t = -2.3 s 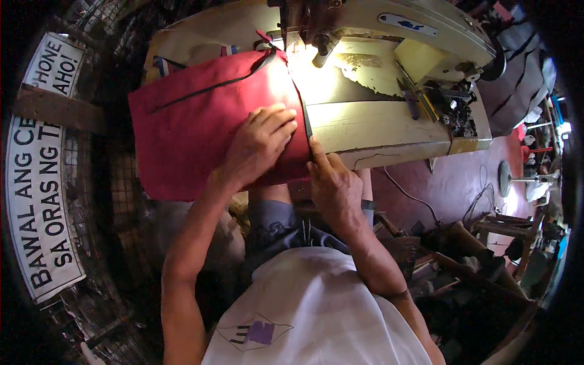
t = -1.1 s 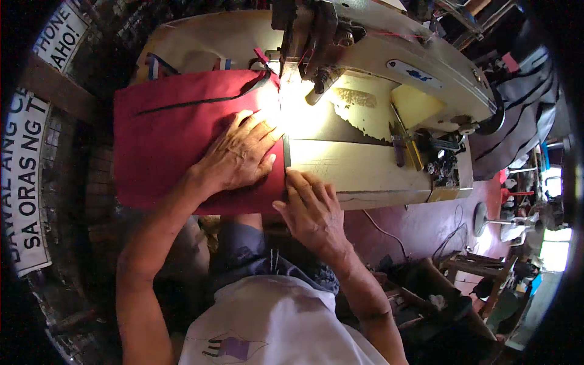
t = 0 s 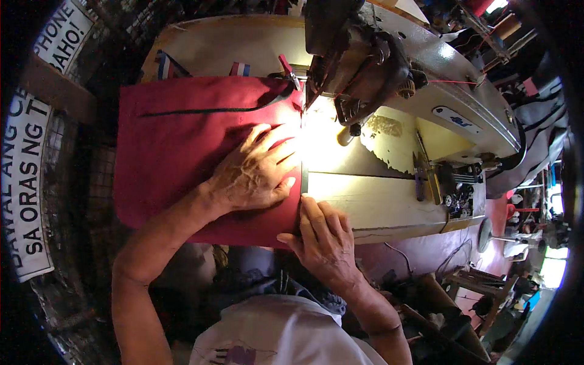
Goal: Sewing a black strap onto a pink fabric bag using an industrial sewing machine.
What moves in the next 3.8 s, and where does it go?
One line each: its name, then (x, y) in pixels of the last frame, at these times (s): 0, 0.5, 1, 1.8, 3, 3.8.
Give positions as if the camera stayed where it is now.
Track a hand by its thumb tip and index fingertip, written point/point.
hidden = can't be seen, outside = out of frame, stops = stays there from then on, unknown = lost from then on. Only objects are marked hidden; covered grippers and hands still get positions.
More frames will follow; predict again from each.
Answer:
pink fabric bag: (208, 157) (208, 153) (210, 147) (210, 145) (205, 142) (213, 161)
black strap: (304, 181) (305, 173) (304, 166) (305, 148) (307, 131) (314, 195)
left hand: (285, 179)/(300, 155) (288, 172)/(298, 151) (293, 176)/(300, 151) (291, 165)/(305, 139) (292, 158)/(300, 131) (269, 239)/(284, 216)
right hand: (284, 236)/(304, 211) (279, 227)/(303, 200) (280, 220)/(303, 193) (279, 199)/(302, 169) (300, 174)/(320, 142) (322, 221)/(322, 208)

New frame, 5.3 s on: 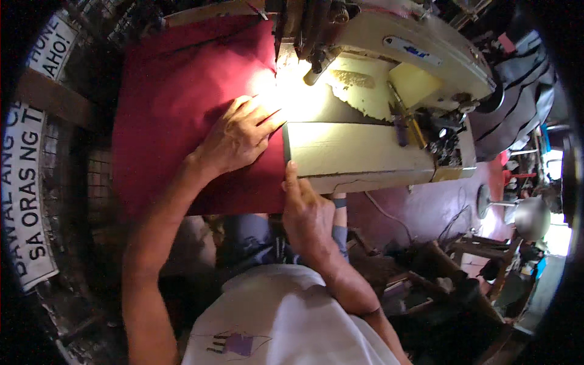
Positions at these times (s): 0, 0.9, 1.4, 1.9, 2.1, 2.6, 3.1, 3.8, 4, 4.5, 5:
pink fabric bag: (199, 114) (197, 101) (198, 89) (200, 85) (198, 79) (193, 80) (198, 83) (200, 84) (201, 85) (201, 78) (200, 66)
black strap: (286, 141) (283, 130) (281, 116) (282, 112) (280, 104) (277, 89) (292, 144) (284, 138) (284, 137) (283, 135) (282, 128)
left hand: (266, 132)/(288, 112) (269, 134)/(277, 111) (270, 128)/(275, 105) (274, 138)/(281, 116) (273, 128)/(279, 109) (274, 120)/(278, 102) (277, 137)/(286, 109) (272, 138)/(290, 115) (270, 139)/(289, 117) (271, 144)/(285, 118) (270, 141)/(280, 116)
right hand: (292, 196)/(294, 162) (291, 178)/(289, 150) (291, 162)/(286, 138) (288, 154)/(285, 136) (287, 142)/(284, 129) (286, 129)/(286, 121) (303, 172)/(312, 148) (290, 177)/(290, 157) (290, 180)/(290, 158) (288, 187)/(293, 152) (290, 178)/(288, 148)

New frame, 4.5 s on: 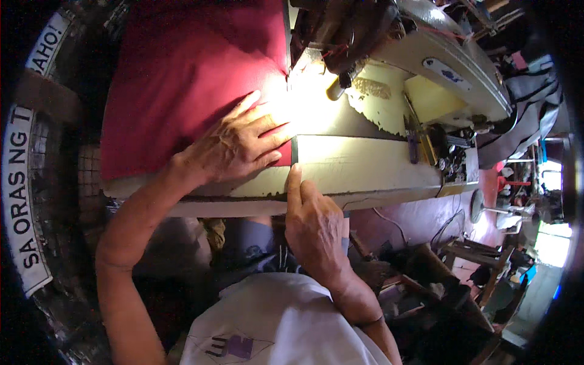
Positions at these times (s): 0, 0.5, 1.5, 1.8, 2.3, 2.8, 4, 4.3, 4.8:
pink fabric bag: (201, 78) (200, 63) (202, 43) (199, 36) (198, 33) (202, 35) stops
black strap: (295, 151) (293, 143) (290, 98) (291, 95) (300, 158) stops
left hand: (279, 157)/(295, 129) (278, 153)/(289, 125) (274, 98)/(281, 82) (273, 103)/(283, 91) (267, 116)/(287, 99) (265, 118)/(282, 106) (264, 119)/(282, 107) (262, 120)/(284, 106) (267, 114)/(289, 103)
right hand: (295, 204)/(302, 167) (297, 194)/(297, 161) (297, 146)/(297, 110) (294, 137)/(294, 107) (509, 142)/(516, 128) (515, 107)/(512, 99) (510, 150)/(516, 142) (519, 111)/(518, 102) (509, 130)/(510, 122)

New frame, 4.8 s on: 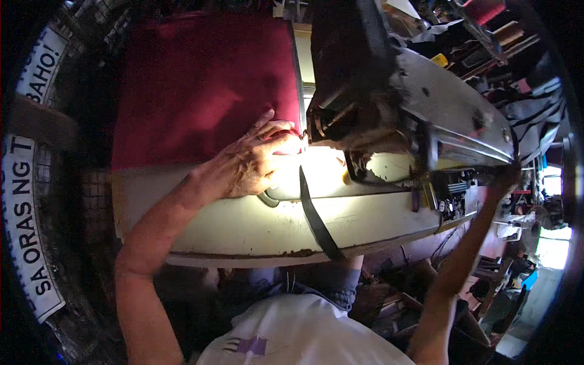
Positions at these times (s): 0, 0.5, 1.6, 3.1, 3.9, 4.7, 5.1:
pink fabric bag: (210, 84) (207, 83) (179, 151) (218, 246) (217, 220) (220, 219) (213, 222)
black strap: (312, 217) (312, 217) (334, 257) (302, 181) (299, 179) (294, 183) (320, 231)
purple thread snips: (415, 196) (415, 196) (415, 196) (415, 196) (415, 196) (415, 196) (410, 180)
dark sewing machine handwheel: (515, 151) (510, 162) stops
left hand: (280, 171)/(302, 160) (200, 150)/(204, 104) (99, 202)/(117, 170) (286, 186)/(304, 166) (290, 176)/(302, 155) (288, 180)/(294, 166) (288, 181)/(296, 164)
right hand: (509, 160)/(511, 152) (367, 202)/(378, 183) (315, 177)/(309, 157) (305, 188)/(304, 187) (305, 199)/(303, 181) (299, 198)/(299, 187) (409, 190)/(416, 176)

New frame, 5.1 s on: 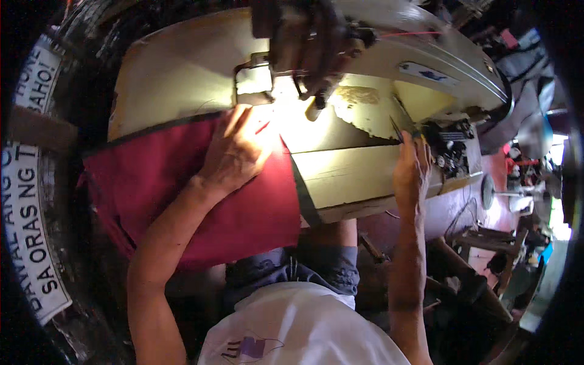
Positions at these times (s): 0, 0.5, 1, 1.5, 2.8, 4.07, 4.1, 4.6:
pink fabric bag: (196, 192) (195, 182) (194, 180) (194, 178) (192, 193) stops
black strap: (303, 193) (303, 193) (303, 193) (303, 193) (278, 140) (287, 164) stops
purple thread snips: (399, 134) (316, 122) (313, 123) (312, 122) (363, 128) stops
left hand: (266, 144)/(272, 127) (266, 145)/(274, 125) (270, 149)/(274, 128) (270, 147)/(274, 126) (267, 141)/(275, 126) (269, 173)/(270, 152) (269, 173)/(269, 151) (265, 164)/(284, 133)
right hand: (401, 146)/(405, 130) (318, 125)/(321, 116) (317, 126)/(317, 115) (316, 128)/(315, 118) (287, 163)/(282, 144) (295, 190)/(295, 179) (295, 191)/(294, 181) (296, 204)/(294, 180)

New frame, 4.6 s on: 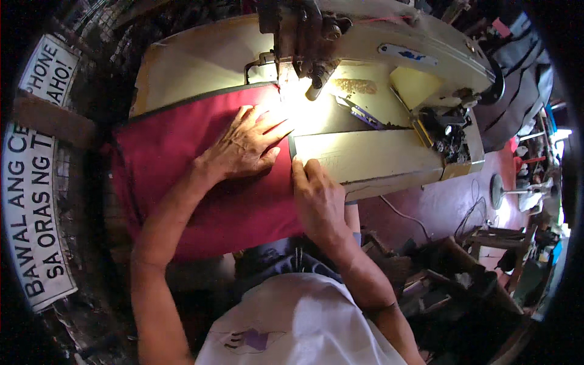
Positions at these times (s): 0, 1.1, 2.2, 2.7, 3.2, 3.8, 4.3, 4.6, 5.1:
pink fabric bag: (205, 172) (204, 153) (205, 156) (205, 156) (199, 161) (201, 166) (205, 164) stops
black strap: (293, 148) (288, 137) (302, 163) (298, 164) (302, 174) (294, 162) stops
left hand: (274, 148)/(291, 120) (271, 132)/(277, 122) (282, 153)/(284, 120) (287, 216)/(296, 180) (237, 214)/(234, 182) (272, 239)/(286, 213) (267, 141)/(276, 126) (269, 145)/(294, 122) (268, 149)/(289, 127)
right hand: (303, 184)/(300, 162) (295, 176)/(294, 158) (311, 186)/(314, 167) (306, 186)/(307, 171) (312, 185)/(313, 172) (300, 192)/(301, 176) (301, 197)/(297, 178) (305, 202)/(298, 178) (305, 205)/(299, 179)

